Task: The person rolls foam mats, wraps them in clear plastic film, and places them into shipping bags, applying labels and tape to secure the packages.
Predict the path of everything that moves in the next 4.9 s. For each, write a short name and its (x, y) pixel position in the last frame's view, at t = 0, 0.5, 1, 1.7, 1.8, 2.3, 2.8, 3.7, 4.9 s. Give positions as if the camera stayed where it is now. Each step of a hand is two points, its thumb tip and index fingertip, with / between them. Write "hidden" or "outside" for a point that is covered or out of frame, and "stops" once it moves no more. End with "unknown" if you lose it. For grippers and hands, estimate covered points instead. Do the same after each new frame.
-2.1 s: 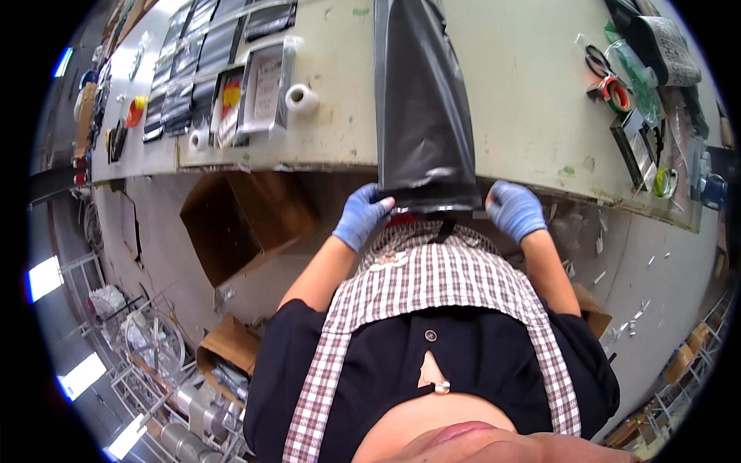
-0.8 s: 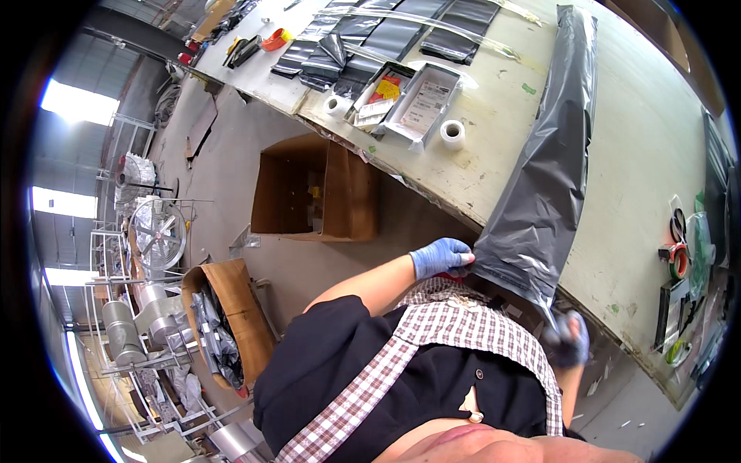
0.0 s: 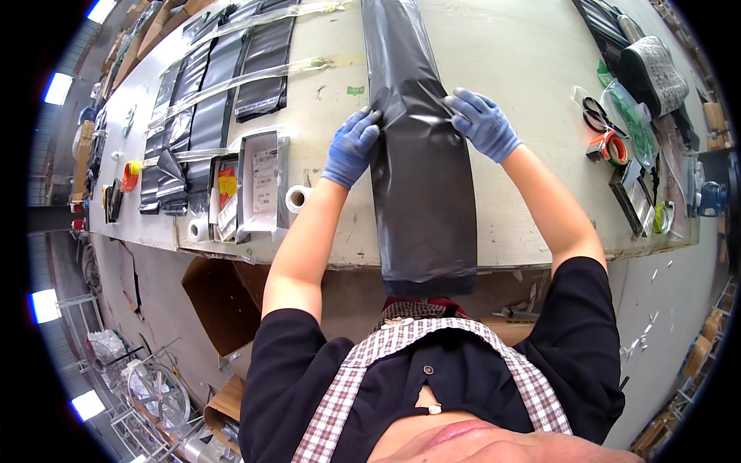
dark grey plastic shipping bag: (417, 127) (408, 119) (433, 197) (434, 162) (437, 163) (433, 162) (436, 173) (425, 185) (425, 185)
white printed shipping label: (265, 179) (265, 179) (265, 179) (265, 179) (265, 179) (265, 179) (265, 179) (243, 182) (411, 205)
left hand: (377, 131)/(381, 125) (377, 135)/(391, 134) (386, 261)/(392, 232) (372, 121)/(373, 125) (383, 123)/(380, 128) (426, 154)/(383, 126) (392, 252)/(386, 240) (259, 202)/(247, 202) (391, 265)/(388, 260)
right hand: (457, 120)/(455, 118) (456, 116)/(452, 123) (483, 238)/(472, 230) (438, 90)/(446, 87) (439, 93)/(448, 90) (435, 132)/(445, 97) (476, 247)/(481, 224) (454, 221)/(449, 191) (415, 214)/(413, 196)

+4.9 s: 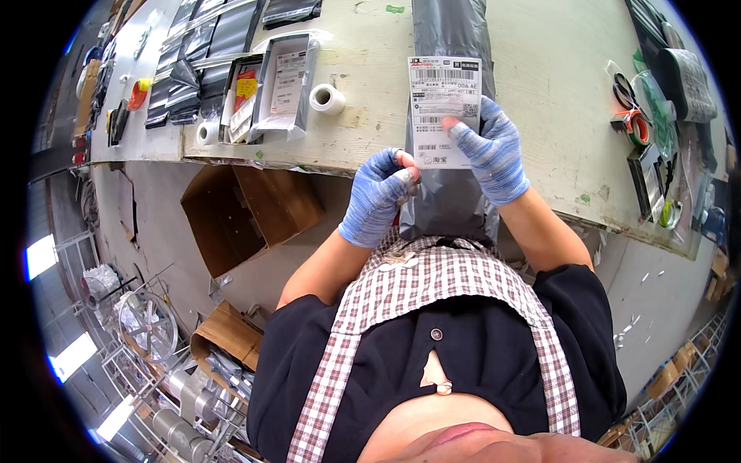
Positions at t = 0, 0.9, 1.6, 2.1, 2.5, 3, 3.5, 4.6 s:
dark grey plastic shipping bag: (449, 116) (449, 116) (449, 116) (449, 116) (455, 107) (441, 111) (444, 139) (451, 138)
white printed shipping label: (445, 112) (397, 146) (475, 34) (457, 101) (469, 104) (448, 103) (451, 137) (459, 132)
orange tape dispenser with green tape: (632, 125) (632, 125) (632, 125) (632, 125) (632, 125) (627, 120) (560, 164) (534, 221)
left hand: (414, 171)/(411, 166) (422, 174)/(417, 169) (290, 208)/(285, 207) (433, 157)/(430, 124) (445, 155)/(419, 117) (438, 215)/(425, 191) (424, 233)/(411, 200) (395, 217)/(395, 218)
right hand: (449, 119)/(447, 104) (429, 176)/(428, 162) (535, 58)/(533, 53) (485, 148)/(479, 110) (463, 177)/(478, 128) (611, 85)/(625, 99) (560, 145)/(590, 150) (565, 224)/(556, 214)

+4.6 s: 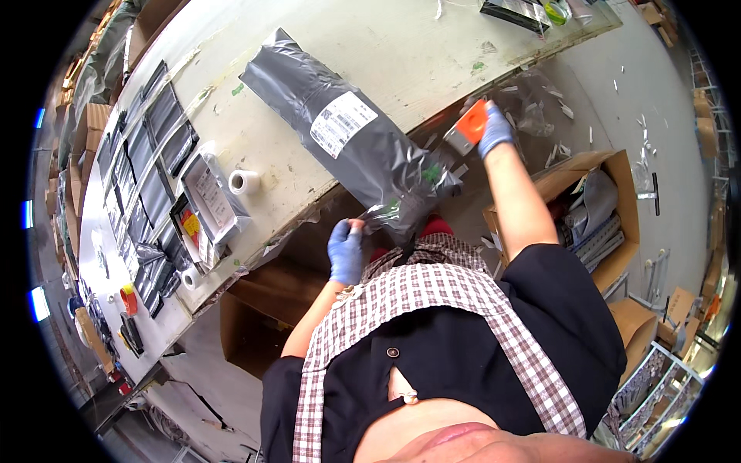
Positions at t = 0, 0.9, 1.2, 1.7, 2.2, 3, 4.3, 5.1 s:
dark grey plastic shipping bag: (347, 133) (355, 114) (353, 115) (345, 124) (346, 134) (261, 448) hidden hidden
white printed shipping label: (343, 123) (356, 97) (351, 101) (350, 115) (350, 126) outside hidden hidden
orange tape dispenser with green tape: (469, 125) (416, 192) (495, 61) (423, 44) stops
left hand: (362, 222)/(364, 223) (419, 134)/(432, 99) (415, 139)/(427, 107) (474, 173)/(464, 123) (376, 172)/(359, 169) (294, 451)/(281, 437) (318, 203)/(304, 189) (353, 188)/(330, 147)
right hand: (490, 101)/(477, 103) (405, 204)/(404, 193) (452, 76)/(483, 41) (422, 63)/(418, 45) (452, 165)/(430, 152) (307, 338)/(258, 329) (394, 162)/(375, 124) (388, 169)/(371, 130)

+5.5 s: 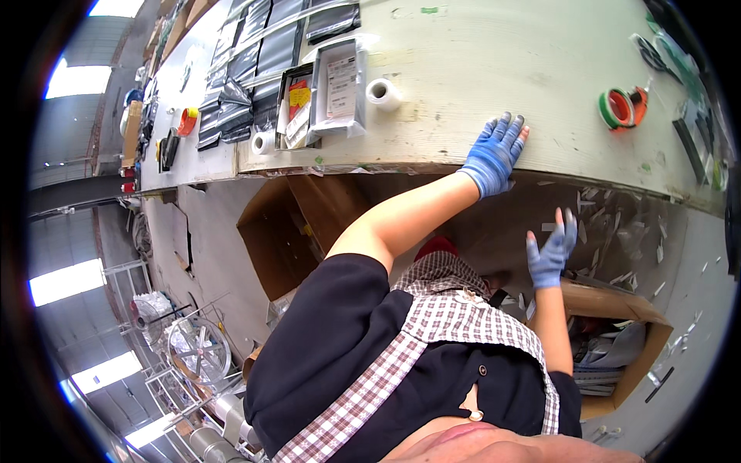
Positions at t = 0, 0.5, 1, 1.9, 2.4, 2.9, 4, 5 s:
orange tape dispenser with green tape: (623, 108) (623, 108) (623, 108) (623, 108) (623, 108) (623, 108) (647, 106) (712, 109)
large cardboard box of mats: (602, 345) (585, 355) (571, 351) (549, 327) stops
grey rectangular mat with white backing: (623, 344) (623, 344) (623, 344) (627, 340) (634, 380) (694, 368) (508, 43) (523, 41)
rolled grey fluffy mat: hidden hidden (605, 348) (594, 338) (593, 396) (592, 443) (515, 32) outside
clear plastic sleeve: hidden hidden (605, 348) (594, 338) (593, 396) (592, 443) (515, 32) outside
left hand: (515, 180)/(526, 126) (589, 180)/(608, 136) (564, 151)/(601, 126) (533, 120)/(565, 90) (548, 143)/(583, 119) (587, 180)/(599, 128) (502, 115)/(494, 115) unknown
right hand: (531, 233)/(560, 210) (539, 321)/(550, 323) (551, 301)/(549, 301) (596, 333)/(597, 352) (593, 405)/(595, 389) (619, 434)/(631, 407) (624, 128)/(627, 101) (580, 153)/(600, 103)

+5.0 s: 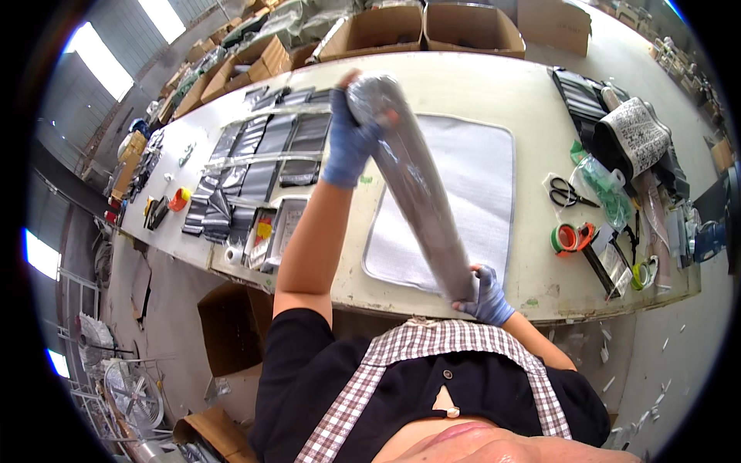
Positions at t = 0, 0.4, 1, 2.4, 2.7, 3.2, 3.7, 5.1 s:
grey rectangular mat with white backing: (446, 203) (446, 203) (446, 203) (446, 203) (446, 203) (446, 203) (446, 203) (428, 186)
rolled grey fluffy mat: (415, 185) (475, 282) (464, 275) (468, 197) (479, 162) (445, 156) (389, 147) (427, 281)
clear plastic sleeve: (415, 185) (473, 288) (462, 281) (465, 252) (391, 283) (229, 364) hidden hidden
left hand: (397, 118)/(355, 74) (461, 364)/(488, 294) (465, 352)/(475, 301) (449, 287)/(441, 285) (352, 341)/(352, 338) (196, 364)/(202, 367) (207, 301)/(207, 299) (411, 299)/(417, 293)
right hand: (454, 303)/(472, 264) (478, 374)/(508, 296) (461, 353)/(490, 301) (468, 188)/(461, 132) (539, 57)/(528, 59) (399, 136)/(421, 124) (328, 176)/(352, 153) (463, 297)/(457, 263)

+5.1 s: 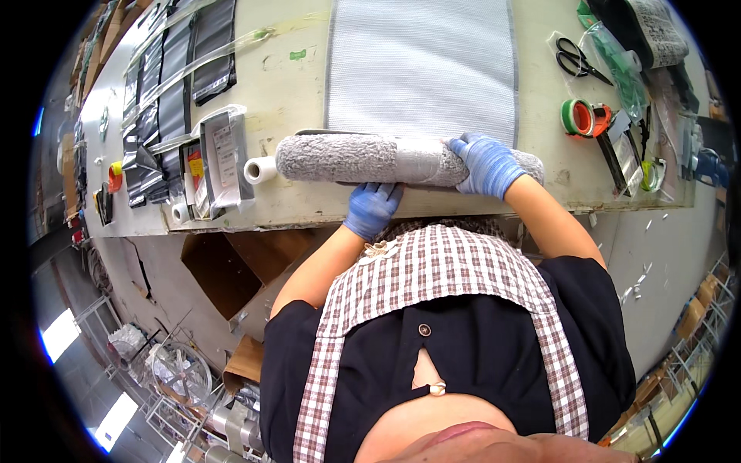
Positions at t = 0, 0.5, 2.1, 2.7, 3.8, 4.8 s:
grey rectangular mat with white backing: (421, 75) (423, 68) (408, 14) outside (424, 165) (425, 164)
rolled grey fluffy mat: (410, 161) (415, 143) (406, 55) (404, 9) (410, 168) (408, 168)
small roll of clear stretch film: (261, 170) (261, 170) hidden hidden (402, 134) (414, 128)
left hand: (394, 192)/(400, 184) (402, 152)/(401, 144) (391, 86)/(406, 40) (407, 28)/(406, 3) (404, 149)/(401, 135) (423, 136)/(413, 136)
right hand: (461, 187)/(448, 141) (441, 178)/(447, 114) (430, 73)/(439, 23) (436, 31)/outside (437, 177)/(420, 121) (433, 107)/(432, 104)

